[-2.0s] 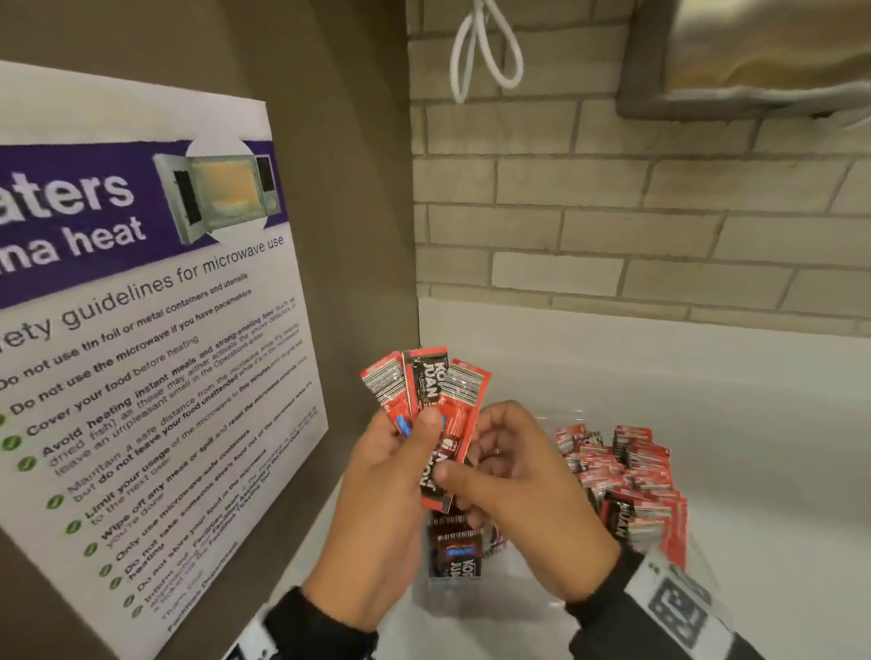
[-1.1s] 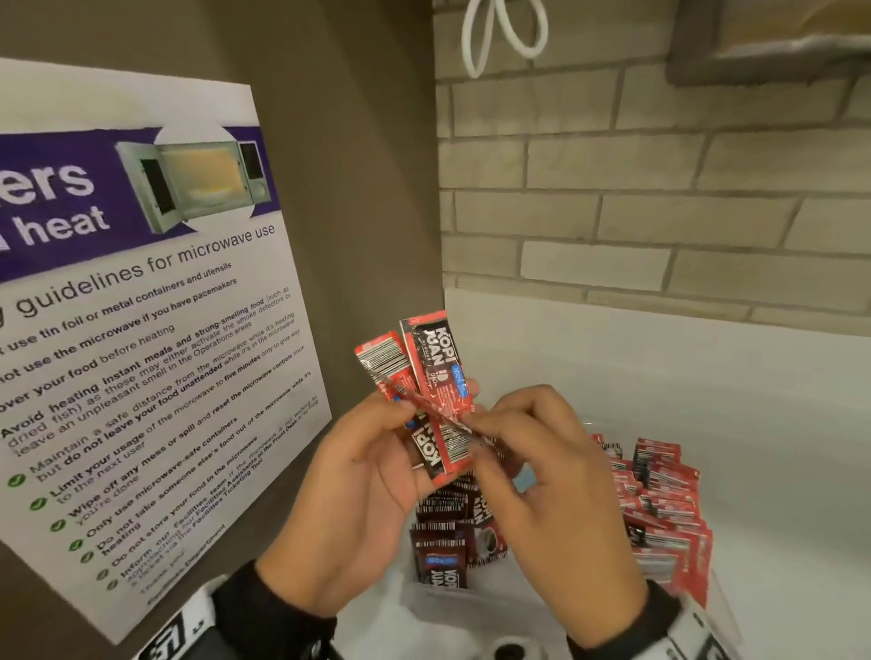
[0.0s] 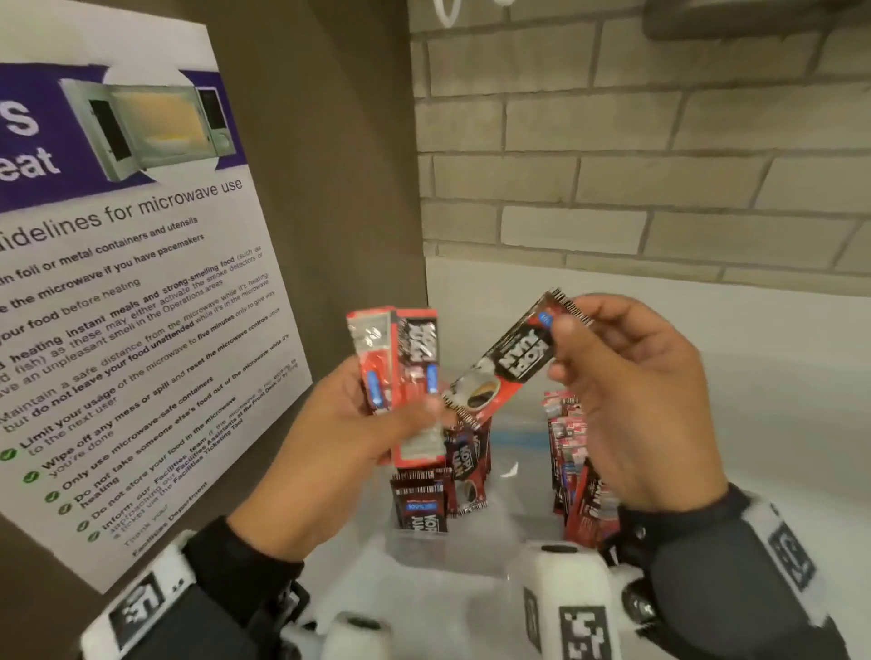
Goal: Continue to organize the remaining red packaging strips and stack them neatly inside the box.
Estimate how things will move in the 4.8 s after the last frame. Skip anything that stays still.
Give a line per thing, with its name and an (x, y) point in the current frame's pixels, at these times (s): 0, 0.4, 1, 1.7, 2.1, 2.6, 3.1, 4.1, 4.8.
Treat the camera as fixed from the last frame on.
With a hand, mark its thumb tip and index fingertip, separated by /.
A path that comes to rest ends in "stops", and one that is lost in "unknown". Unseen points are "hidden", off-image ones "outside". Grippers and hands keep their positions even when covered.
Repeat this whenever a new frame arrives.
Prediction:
small bunch of red coffee sachets: (400, 381) (261, 354) (251, 386) (327, 377) (345, 356) (333, 355) (350, 388) (296, 407) (329, 449)
red and black coffee sachet: (514, 358) (479, 463) (467, 460) (449, 467) hidden hidden hidden hidden hidden
red and black coffee sachet: hidden hidden hidden (362, 377) (404, 372) (403, 356) (433, 383) (465, 464) (461, 472)
left hand: (440, 407)/(428, 365) (306, 371)/(306, 327) (291, 401)/(297, 363) (377, 393)/(388, 366) (405, 381)/(434, 347) (407, 380)/(446, 348) (430, 415)/(447, 371) (341, 396)/(369, 368) (406, 440)/(441, 398)
right hand: (558, 325)/(567, 307) (479, 441)/(492, 440) (481, 427)/(480, 422) (428, 387)/(451, 371) (402, 430)/(405, 396) (413, 423)/(391, 394) (466, 353)/(474, 326) (482, 463)/(498, 434) (421, 376)/(397, 326)

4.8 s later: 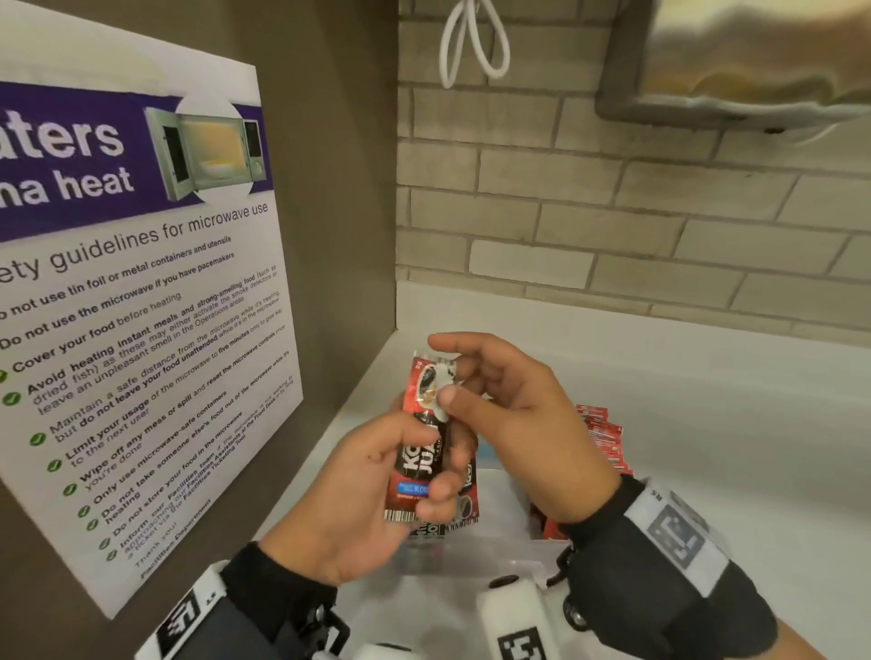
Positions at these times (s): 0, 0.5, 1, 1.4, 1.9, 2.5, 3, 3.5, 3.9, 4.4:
small bunch of red coffee sachets: (421, 442) (450, 387) (498, 435) (470, 479) (463, 483) (456, 472) (457, 474) (471, 483) hidden hidden
left hand: (445, 442)/(466, 407) (413, 369)/(421, 347) (394, 371)/(403, 329) (377, 425)/(390, 413) (385, 435)/(433, 437) (378, 428)/(406, 411) (383, 433)/(403, 411) (414, 434)/(420, 387) (576, 504)/(563, 434) (561, 513)/(558, 454)
right hand: (443, 388)/(424, 344) (478, 401)/(480, 384) (504, 455)/(509, 447) (488, 482)/(488, 482) (449, 523)/(466, 478) (418, 506)/(442, 460) (456, 504)/(465, 462) (569, 418)/(532, 390) (574, 482)/(554, 421) (582, 497)/(550, 467)

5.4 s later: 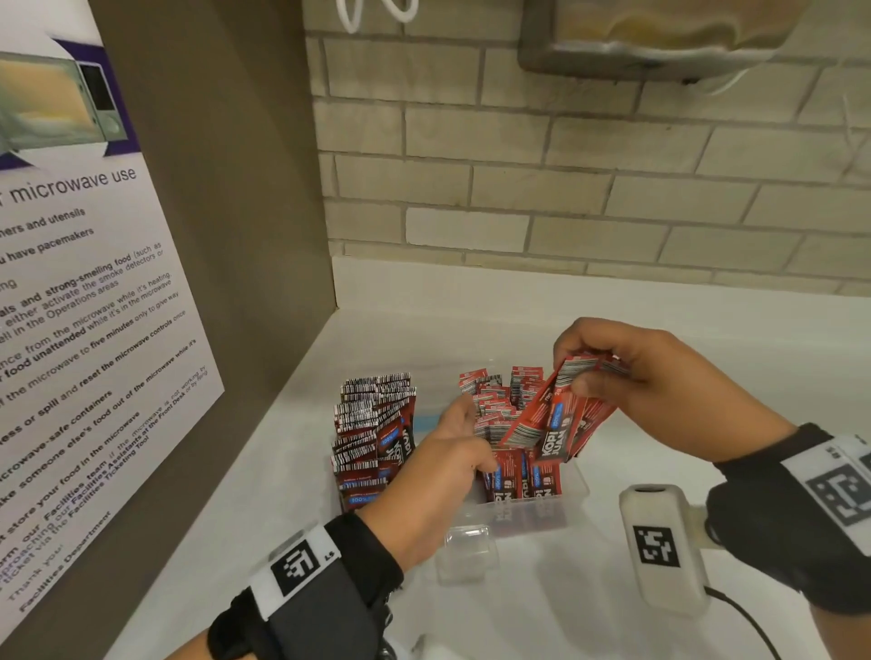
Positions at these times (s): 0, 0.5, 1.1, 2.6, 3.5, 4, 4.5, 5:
bunch of red coffee sachets: (561, 412) (561, 413) (511, 421) (350, 332) (96, 503) (138, 523) (259, 441) (334, 413)
red and black coffee sachet: hidden hidden hidden (470, 366) (435, 453) (401, 469) (405, 477) (405, 477)
red and black coffee sachet: hidden hidden hidden hidden hidden hidden (279, 413) (439, 353)
left hand: (491, 466)/(486, 394) (496, 467)/(501, 398) (548, 428)/(575, 402) (394, 328)/(399, 313) (192, 481)/(181, 439) (222, 498)/(206, 468) (315, 438)/(322, 421) (342, 375)/(359, 360)
right hand: (571, 379)/(558, 378) (562, 376)/(552, 375) (491, 373)/(473, 354) (475, 420)/(465, 384) (436, 429)/(449, 422) (402, 451)/(416, 428) (363, 423)/(385, 392) (388, 402)/(392, 394)

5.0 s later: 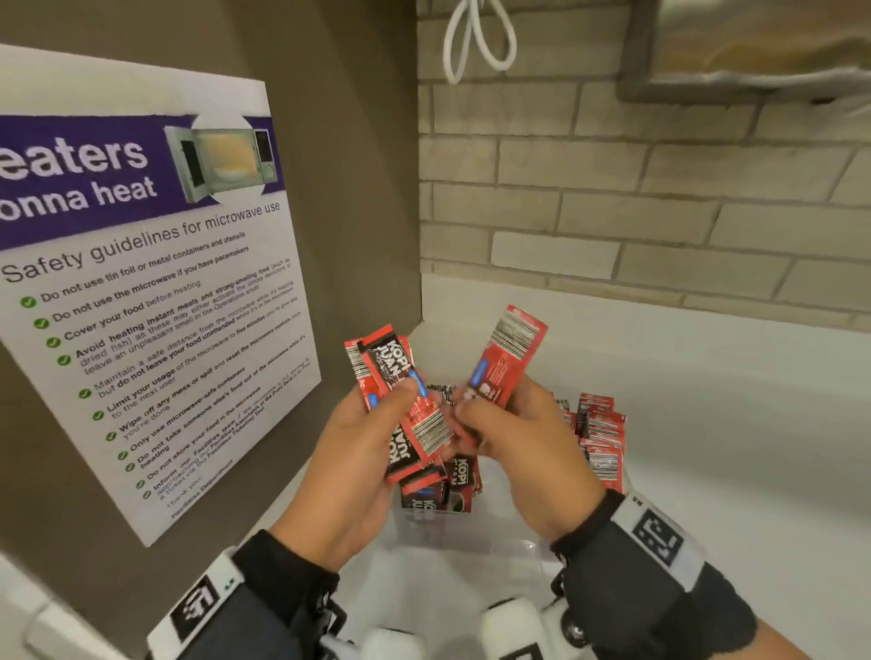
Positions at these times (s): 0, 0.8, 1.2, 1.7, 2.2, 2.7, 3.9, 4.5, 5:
bunch of red coffee sachets: (400, 406) (368, 419) (298, 420) (296, 444) (351, 429) (393, 409) (318, 397) (325, 431) (345, 431)
red and black coffee sachet: (499, 367) (444, 381) (494, 416) (459, 471) (462, 482) (462, 482) hidden hidden hidden
red and black coffee sachet: hidden hidden hidden hidden (364, 414) (442, 395) (478, 475) (463, 479) (463, 479)
left hand: (412, 376)/(429, 366) (416, 428)/(414, 399) (365, 422)/(342, 389) (350, 437)/(335, 412) (391, 427)/(393, 405) (400, 365)/(432, 364) (327, 364)/(355, 358) (334, 396)/(359, 391) (357, 393)/(379, 394)
right hand: (449, 406)/(454, 400) (495, 352)/(499, 343) (510, 391)/(513, 386) (460, 450)/(470, 434) (442, 424)/(457, 404) (460, 426)/(475, 421) (486, 472)/(495, 469) (475, 478)/(482, 455) (464, 441)/(486, 420)

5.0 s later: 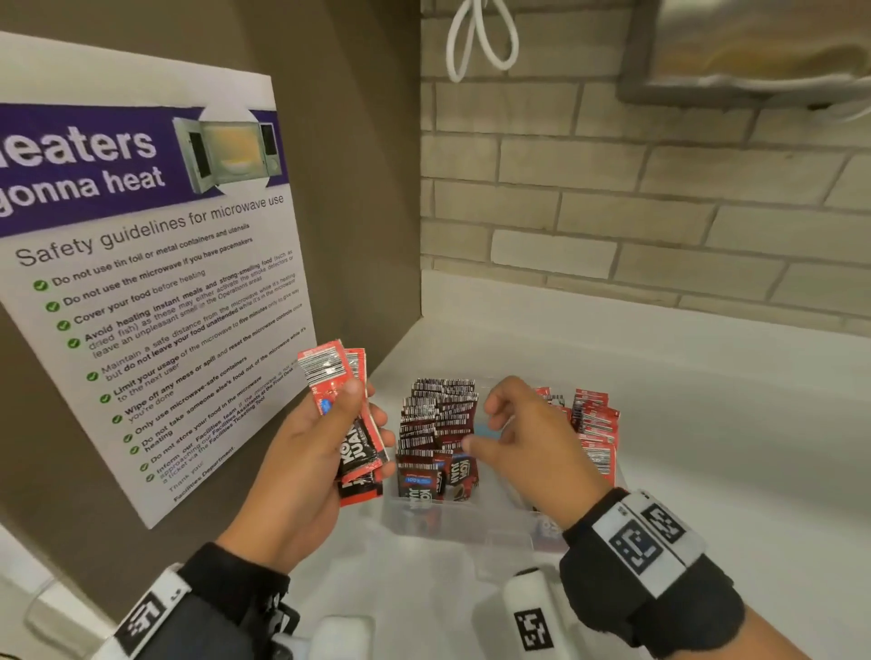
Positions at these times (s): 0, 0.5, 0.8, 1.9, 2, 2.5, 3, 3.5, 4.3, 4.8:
bunch of red coffee sachets: (344, 419) (390, 402) (404, 414) (383, 354) (420, 355) (342, 383) (343, 419) (405, 430) (386, 457) (358, 373)
red and black coffee sachet: hidden (394, 375) (432, 364) (448, 392) (466, 403) (467, 463) (457, 474) stops
red and black coffee sachet: hidden hidden hidden hidden hidden hidden hidden (440, 407) (419, 385) (441, 392)
left hand: (356, 383)/(378, 385) (398, 404)/(422, 363) (429, 396)/(438, 364) (421, 369)/(409, 351) (456, 382)/(445, 358) (348, 344)/(366, 355) (355, 401)/(370, 386) (410, 406)/(450, 398) (353, 345)/(449, 394) (424, 377)/(415, 361)
right hand: (461, 433)/(482, 412) (398, 417)/(419, 390) (437, 407)/(450, 379) (483, 377)/(492, 328) (468, 392)/(458, 369) (481, 457)/(487, 456) (479, 469)/(488, 440) (417, 419)/(403, 400) (449, 371)/(439, 373) (437, 415)/(443, 402)

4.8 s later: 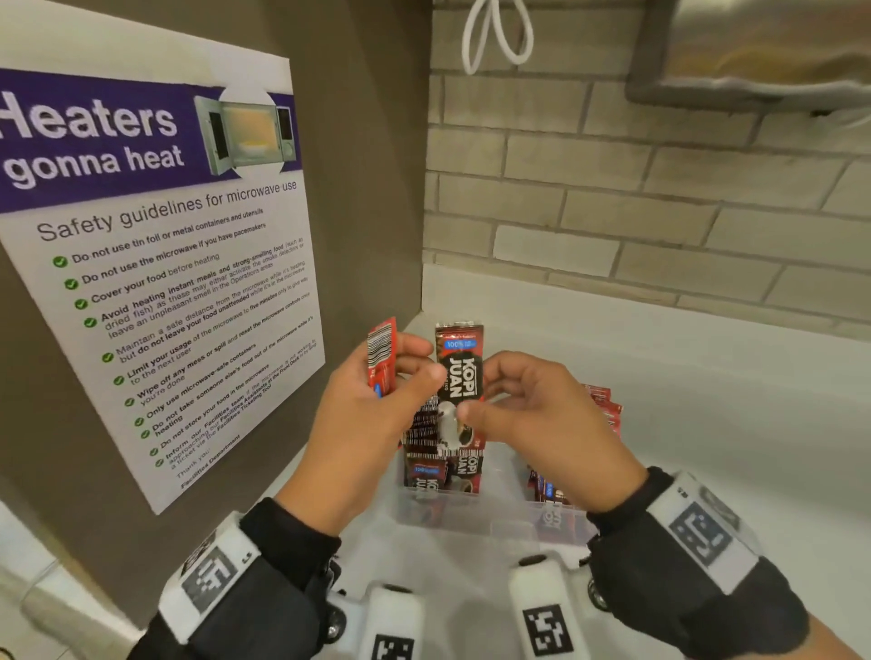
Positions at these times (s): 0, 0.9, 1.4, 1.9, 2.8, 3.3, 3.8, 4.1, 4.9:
bunch of red coffee sachets: (382, 359) (368, 407) (365, 393) (423, 421) (471, 464) (472, 456) (472, 456) hidden hidden
red and black coffee sachet: (460, 381) (467, 461) (470, 465) (470, 465) hidden hidden hidden hidden hidden
stack of red coffee sachets: hidden hidden hidden hidden hidden hidden (563, 452) (558, 455) (557, 403)
left hand: (439, 367)/(430, 351) (390, 392)/(399, 371) (362, 363)/(385, 352) (360, 327)/(438, 373) (388, 394)/(404, 384) (382, 411)/(392, 399) (553, 475)/(566, 416) (539, 475)/(556, 419) (538, 418)/(562, 363)
right hand: (451, 405)/(457, 392) (470, 457)/(481, 434) (492, 412)/(504, 397) (460, 370)/(447, 371) (480, 468)/(487, 468) (497, 462)/(514, 462) (563, 448)/(534, 406) (559, 451)/(541, 419) (562, 374)/(563, 342)

